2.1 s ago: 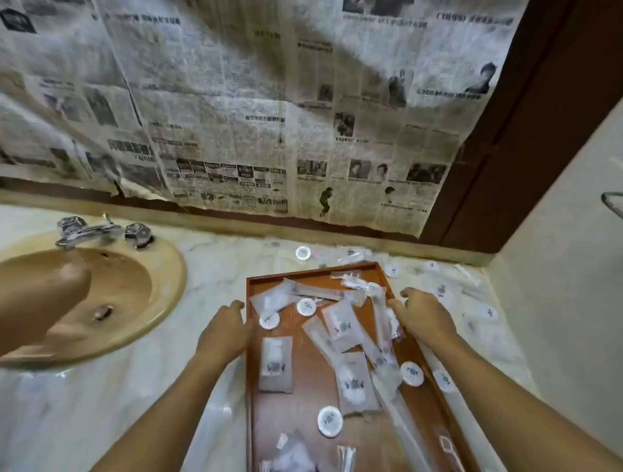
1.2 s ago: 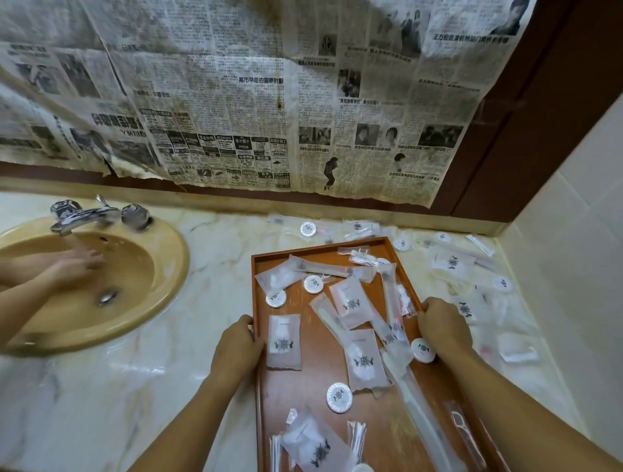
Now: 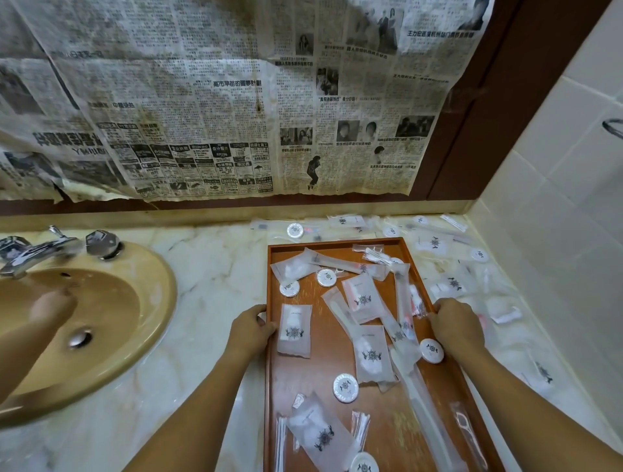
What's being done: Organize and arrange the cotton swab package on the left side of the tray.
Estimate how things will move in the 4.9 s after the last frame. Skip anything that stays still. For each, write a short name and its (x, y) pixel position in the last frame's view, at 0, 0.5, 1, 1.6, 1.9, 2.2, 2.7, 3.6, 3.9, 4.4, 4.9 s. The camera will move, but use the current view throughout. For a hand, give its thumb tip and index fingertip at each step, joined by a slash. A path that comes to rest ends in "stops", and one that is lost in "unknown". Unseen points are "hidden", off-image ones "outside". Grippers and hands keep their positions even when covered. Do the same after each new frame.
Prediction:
clear floss pick packet: (367, 248) (367, 248) (367, 248) (363, 231) (365, 231) (364, 233) (365, 219) (384, 221) (387, 221) (403, 232) (388, 269)
clear floss pick packet: hidden hidden hidden (341, 268) (339, 269) (343, 270) (345, 272) (344, 273) (337, 263) (302, 272) (300, 301)
left hand: (272, 321)/(268, 304) (273, 320)/(271, 305) (275, 306)/(263, 289) (320, 265)/(325, 263) (338, 266)/(333, 268) (342, 266)/(334, 263) (335, 267)/(335, 266) (337, 267)/(337, 269) (342, 259)/(342, 264) (295, 263)/(298, 266) (307, 303)/(311, 306)
right hand: (438, 315)/(437, 323) (435, 315)/(434, 320) (425, 300)/(425, 292) (366, 249)/(362, 242) (360, 248)/(359, 242) (357, 249)/(357, 249) (359, 238)/(358, 239) (380, 231)/(377, 235) (381, 237)/(383, 243) (391, 265)/(394, 257) (391, 289)/(381, 302)

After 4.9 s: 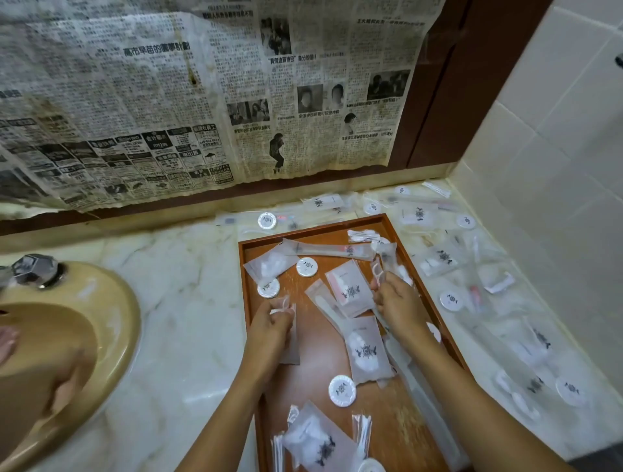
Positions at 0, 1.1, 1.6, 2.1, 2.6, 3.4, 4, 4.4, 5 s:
clear floss pick packet: (378, 271) (334, 412) (381, 409) (453, 408) (472, 414) (455, 334) (464, 316) (463, 304) (407, 270)
clear floss pick packet: (280, 309) (265, 409) (289, 430) (309, 427) (319, 406) (317, 356) (403, 284) (410, 276) (389, 277)
clear floss pick packet: (471, 411) (471, 411) (471, 411) (471, 403) (471, 396) (449, 325) (451, 319) (447, 312) hidden
frosted cotton ball sachet with crest: (319, 442) (324, 448) (356, 430) (355, 427) (355, 427) (355, 427) (355, 427) hidden hidden
left hand: (289, 309)/(294, 312) (275, 404)/(283, 421) (300, 421)/(277, 440) (312, 415)/(294, 443) (326, 414)/(323, 453) (324, 350)/(324, 378) (404, 286)/(405, 296) (424, 284)/(411, 258) (392, 279)/(389, 262)
right hand: (380, 279)/(371, 294) (318, 436)/(339, 430) (363, 414)/(374, 414) (447, 408)/(439, 415) (478, 421)/(482, 427) (456, 343)/(452, 357) (443, 316)/(454, 332) (444, 308)/(448, 316) (410, 275)/(413, 280)

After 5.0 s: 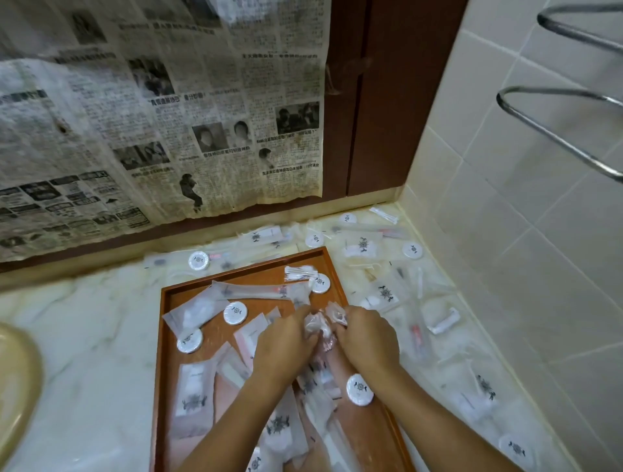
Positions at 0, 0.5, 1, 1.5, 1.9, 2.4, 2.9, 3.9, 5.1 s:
clear floss pick packet: (336, 313) (335, 310) (332, 311) (329, 277) (298, 265) (261, 283) (203, 296) (177, 298) (164, 297)
clear floss pick packet: (313, 324) (273, 294) (273, 291) (290, 309) (202, 304) (206, 336) (155, 351) (124, 357) (128, 357)
frosted cotton pad sachet: (196, 311) (196, 311) (196, 311) (196, 311) (195, 306) (225, 320) (227, 334) stops
long frosted toothbrush sachet: (261, 291) (261, 291) (261, 291) (270, 298) (254, 302) stops
left hand: (318, 325)/(317, 305) (268, 293)/(273, 288) (265, 295)/(266, 296) (285, 308)/(289, 313) (191, 309)/(198, 305) (210, 331)/(202, 320) (163, 348)/(159, 344) (128, 350)/(138, 365) (131, 350)/(138, 367)
right hand: (340, 319)/(345, 324) (340, 315)/(346, 324) (341, 320)/(344, 326) (332, 286)/(334, 297) (290, 270)/(292, 292) (260, 289)/(256, 301) (216, 297)/(212, 303) (192, 291)/(185, 293) (167, 278)/(179, 293)

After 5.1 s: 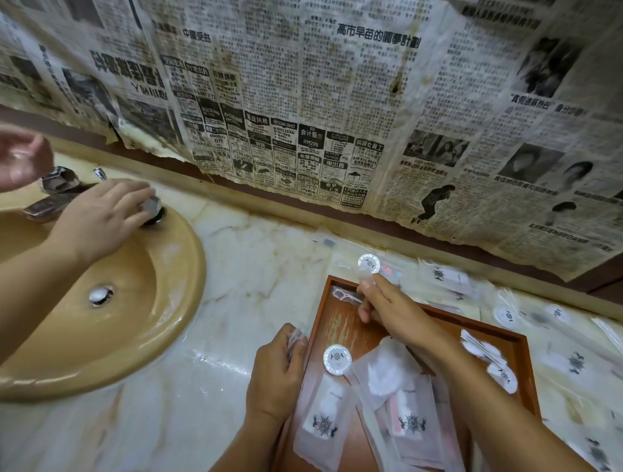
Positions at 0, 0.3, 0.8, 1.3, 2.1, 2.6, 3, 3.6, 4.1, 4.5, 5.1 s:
clear floss pick packet: (295, 340) (295, 339) (294, 339) (294, 337) (295, 339) (295, 338) (294, 338) (295, 339) (293, 335) (306, 303) (349, 304)
clear cotton swab packet: hidden hidden hidden (346, 287) (345, 293) (343, 290) (342, 295) (343, 295) (350, 298) (351, 297) (360, 296)
left hand: (303, 336)/(297, 354) (302, 336)/(297, 354) (302, 336)/(296, 356) (303, 335)/(297, 355) (302, 335)/(295, 356) (302, 335)/(296, 355) (302, 334)/(294, 355) (303, 335)/(299, 355) (297, 332)/(302, 349) (317, 297)/(330, 307) (368, 303)/(377, 302)
right hand: (362, 280)/(359, 299) (368, 277)/(362, 302) (363, 282)/(368, 306) (357, 280)/(357, 288) (351, 276)/(350, 280) (356, 292)/(348, 289) (352, 291)/(350, 294) (359, 287)/(356, 285) (382, 296)/(378, 290) (376, 303)/(371, 292) (357, 323)/(361, 309)

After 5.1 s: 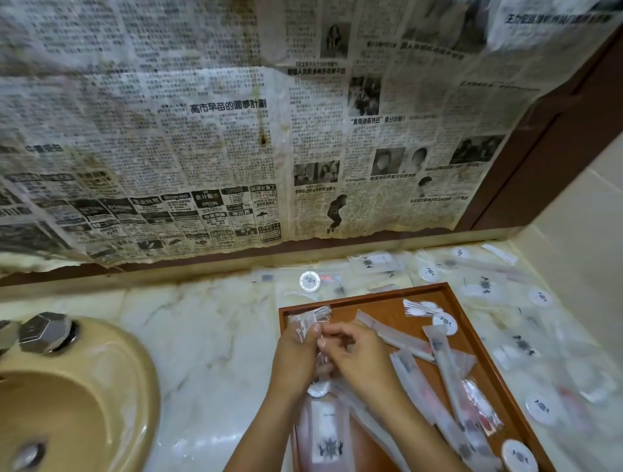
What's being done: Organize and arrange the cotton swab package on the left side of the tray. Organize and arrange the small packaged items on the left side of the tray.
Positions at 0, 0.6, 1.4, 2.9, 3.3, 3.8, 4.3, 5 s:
clear floss pick packet: (306, 328) (275, 335) (276, 347) (303, 317) (310, 319) (312, 319) (316, 318) hidden
left hand: (321, 320)/(328, 315) (276, 316)/(276, 326) (267, 337)/(271, 344) (299, 326)/(299, 305) (309, 331)/(305, 307) (302, 328)/(306, 318) (305, 326)/(306, 312) (394, 350)/(401, 342)
right hand: (319, 342)/(317, 328) (328, 309)/(324, 304) (316, 308)/(313, 309) (326, 303)/(323, 304) (337, 292)/(331, 300) (335, 314)/(327, 307) (335, 315)/(332, 299) (493, 399)/(485, 376)

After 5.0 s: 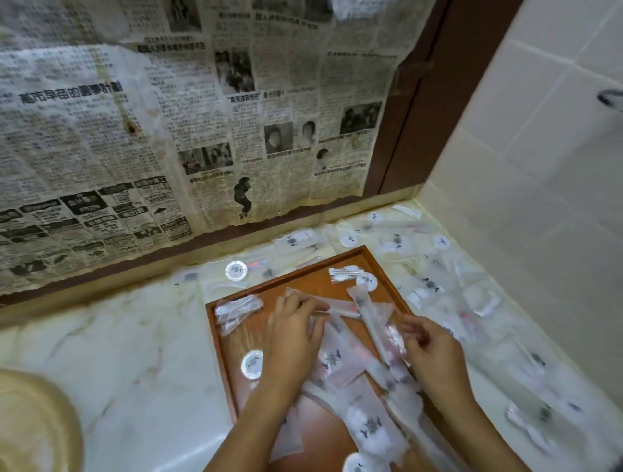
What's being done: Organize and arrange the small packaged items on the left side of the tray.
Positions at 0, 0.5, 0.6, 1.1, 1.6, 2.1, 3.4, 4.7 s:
small red and white packet: (396, 342) (405, 346) (406, 346) (420, 360) (421, 353) (419, 341) (337, 314) (309, 327)
small red and white packet: (346, 273) (346, 273) (346, 273) (346, 273) (346, 273) (346, 272) (272, 290) (255, 342)
left hand: (321, 317)/(327, 308) (367, 345)/(377, 332) (368, 349)/(379, 338) (398, 386)/(406, 368) (393, 394)/(417, 395) (357, 290)/(366, 286) (260, 289)/(266, 283) (241, 332)/(248, 329)
right hand: (409, 337)/(401, 319) (417, 366)/(412, 343) (416, 364)/(412, 344) (434, 369)/(426, 350) (438, 362)/(430, 353) (433, 353)/(429, 347) (348, 319)/(342, 316) (324, 326)/(317, 329)

